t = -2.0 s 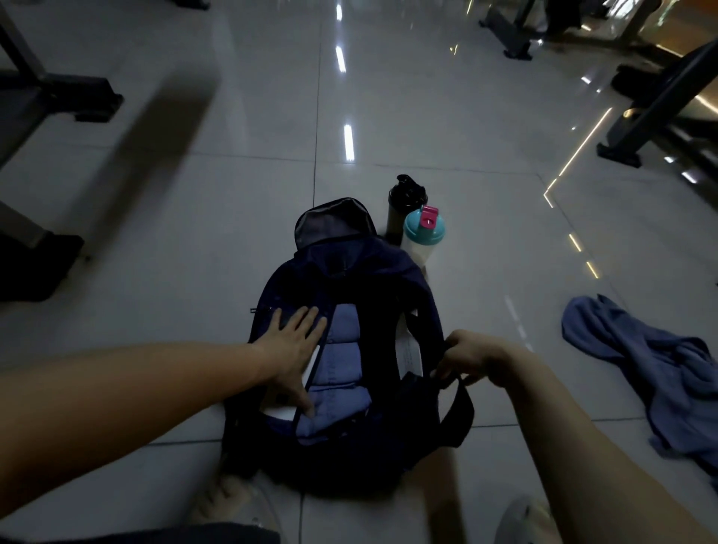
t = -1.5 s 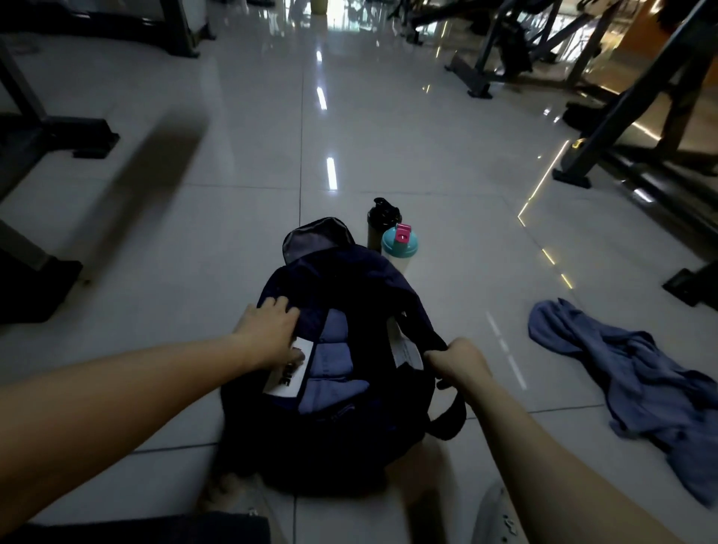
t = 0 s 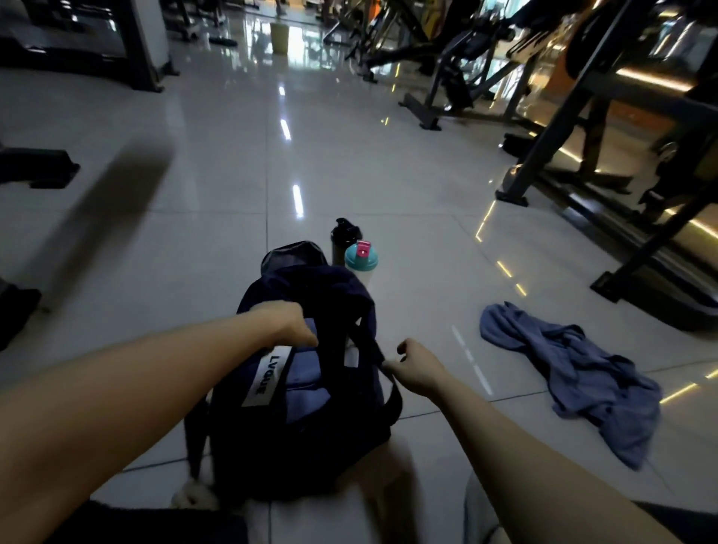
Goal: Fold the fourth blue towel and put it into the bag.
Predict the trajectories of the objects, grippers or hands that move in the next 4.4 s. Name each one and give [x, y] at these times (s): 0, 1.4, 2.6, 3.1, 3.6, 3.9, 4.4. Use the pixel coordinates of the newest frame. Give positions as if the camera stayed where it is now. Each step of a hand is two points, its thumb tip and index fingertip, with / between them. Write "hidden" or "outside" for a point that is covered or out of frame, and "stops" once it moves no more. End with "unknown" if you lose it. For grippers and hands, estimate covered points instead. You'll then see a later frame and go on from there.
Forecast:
navy duffel bag: [301, 376] [419, 356] stops
blue yoga fitness towel: [555, 368] [533, 371] [584, 312] [556, 330] [512, 368] [486, 344] [518, 357]
left hand: [320, 341]/[292, 336] [544, 374]/[536, 376] [625, 202]/[636, 198] [617, 345]/[607, 338] [523, 285]/[518, 290] [545, 245]/[552, 256] [587, 250]/[578, 249]
right hand: [382, 361]/[397, 355] [573, 406]/[585, 410] outside unknown

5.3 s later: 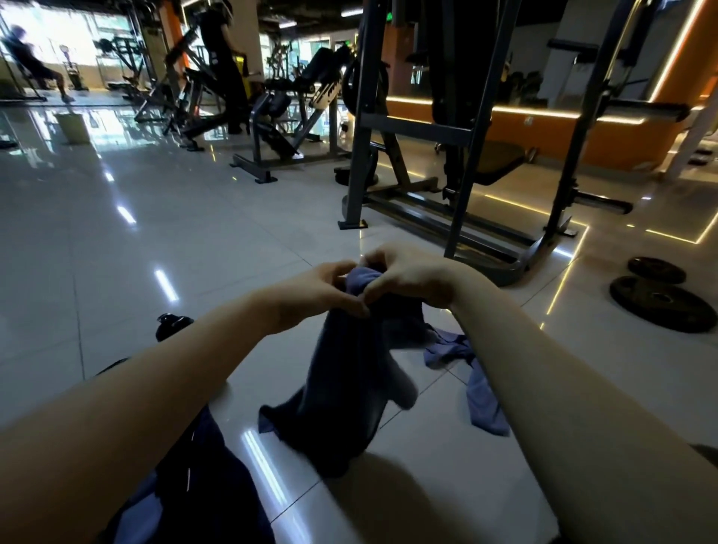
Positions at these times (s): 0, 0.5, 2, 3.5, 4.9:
blue yoga fitness towel: [348, 376] [350, 378] [440, 385] [378, 431] [379, 466]
left hand: [360, 317]/[371, 285] [350, 296]/[356, 280] outside [316, 327]/[310, 325] [302, 534]/[296, 535]
right hand: [365, 296]/[359, 280] [396, 279]/[386, 277] outside [459, 345]/[449, 336] outside

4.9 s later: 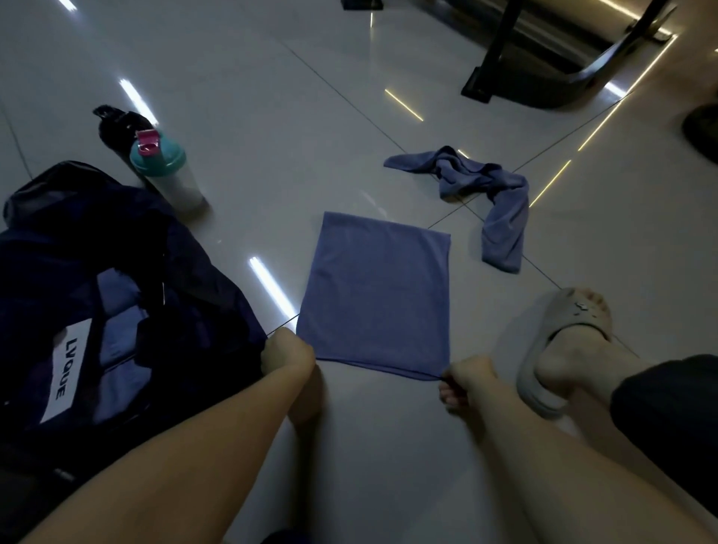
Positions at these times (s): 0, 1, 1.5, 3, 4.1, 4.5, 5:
blue yoga fitness towel: [378, 295] [367, 272] [389, 269] [406, 211] [364, 204] [382, 230] [372, 298]
left hand: [299, 347]/[293, 346] [382, 187]/[370, 160] [409, 181]/[407, 165] [274, 141]/[276, 138] [240, 115]/[244, 106] [226, 149]/[225, 138] [283, 187]/[281, 177]
right hand: [447, 384]/[449, 375] [395, 187]/[390, 185] [424, 153]/[426, 156] [541, 130]/[548, 123] [513, 175]/[511, 165] [563, 206]/[552, 195] [481, 206]/[486, 213]

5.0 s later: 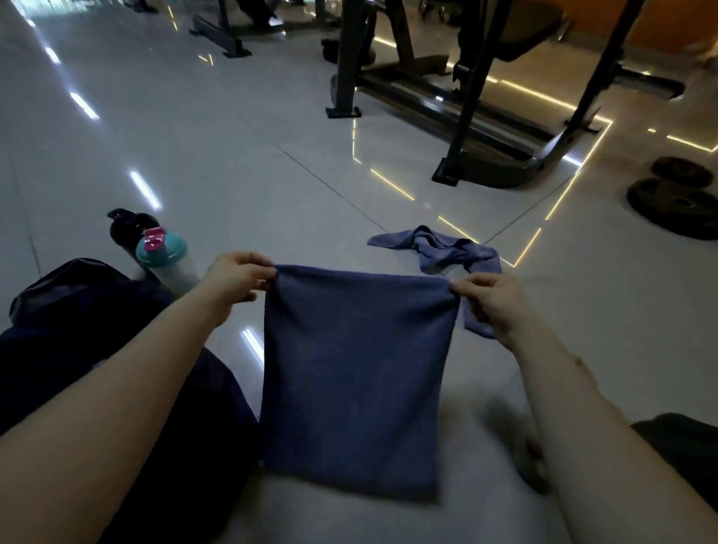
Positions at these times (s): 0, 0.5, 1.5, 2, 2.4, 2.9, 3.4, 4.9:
blue yoga fitness towel: [357, 376] [354, 355] [355, 380] [355, 388] [358, 389] [359, 395] [356, 392] [338, 396]
left hand: [273, 275]/[271, 268] [286, 292]/[289, 288] [281, 380]/[281, 379] [274, 406]/[270, 408] [278, 413]/[275, 414] [291, 390]/[272, 384] [293, 349]/[292, 349] [300, 402]/[283, 390]
right hand: [450, 285]/[454, 291] [431, 289]/[429, 304] [431, 378]/[429, 377] [427, 413]/[428, 412] [438, 416]/[447, 416] [434, 394]/[442, 391] [422, 365]/[426, 363] [315, 357]/[312, 344]

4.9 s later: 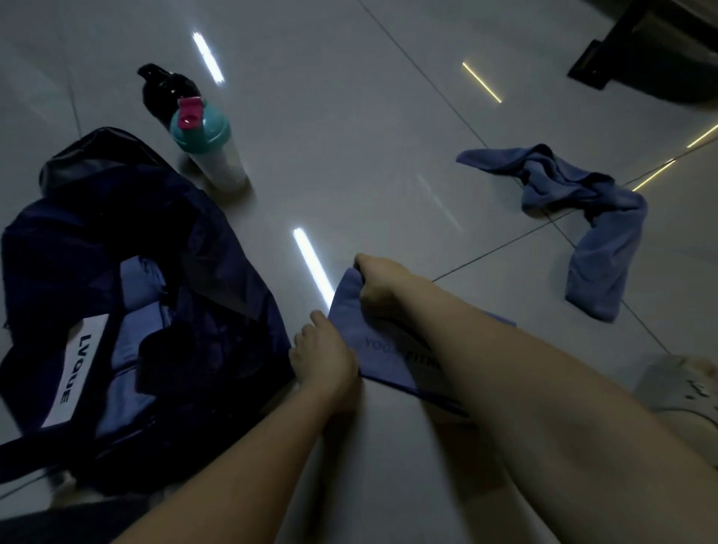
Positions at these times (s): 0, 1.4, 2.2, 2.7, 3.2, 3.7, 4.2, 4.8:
blue yoga fitness towel: [387, 348] [391, 332] [403, 382] [400, 368] [406, 369] [412, 371] [405, 368] [402, 375]
left hand: [343, 345]/[326, 328] [353, 388]/[345, 372] [365, 364]/[361, 357] [359, 329]/[353, 339] [372, 348]/[369, 324] [400, 365]/[392, 321] [405, 377]/[392, 325] [384, 363]/[383, 320]
right hand: [367, 297]/[366, 281] [460, 377]/[448, 377] [445, 364]/[447, 370] [440, 329]/[446, 344] [440, 346]/[447, 363] [449, 417]/[456, 410] [417, 390]/[420, 348] [421, 362]/[430, 324]

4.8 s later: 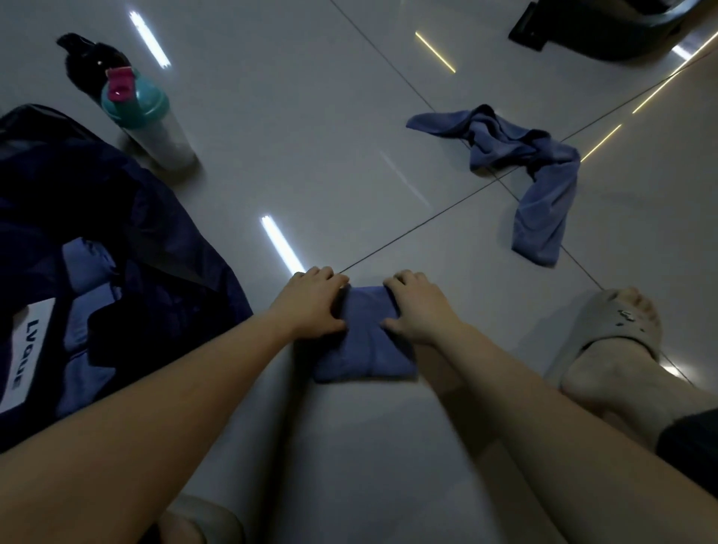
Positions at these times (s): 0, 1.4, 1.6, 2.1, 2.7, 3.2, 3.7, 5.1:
blue yoga fitness towel: [366, 333] [351, 328] [350, 325] [351, 323] [348, 312] [355, 313] [372, 281] [150, 227]
left hand: [346, 324]/[344, 284] [324, 341]/[312, 340] [315, 319]/[314, 324] [311, 303]/[300, 316] [366, 328]/[364, 296] [367, 333]/[360, 291] [356, 299]/[359, 278] [156, 262]/[170, 255]
right hand: [382, 320]/[389, 284] [386, 343]/[387, 336] [382, 319]/[393, 325] [385, 298]/[397, 318] [378, 292]/[398, 310] [377, 296]/[390, 308] [390, 264]/[392, 276] [104, 167]/[144, 173]

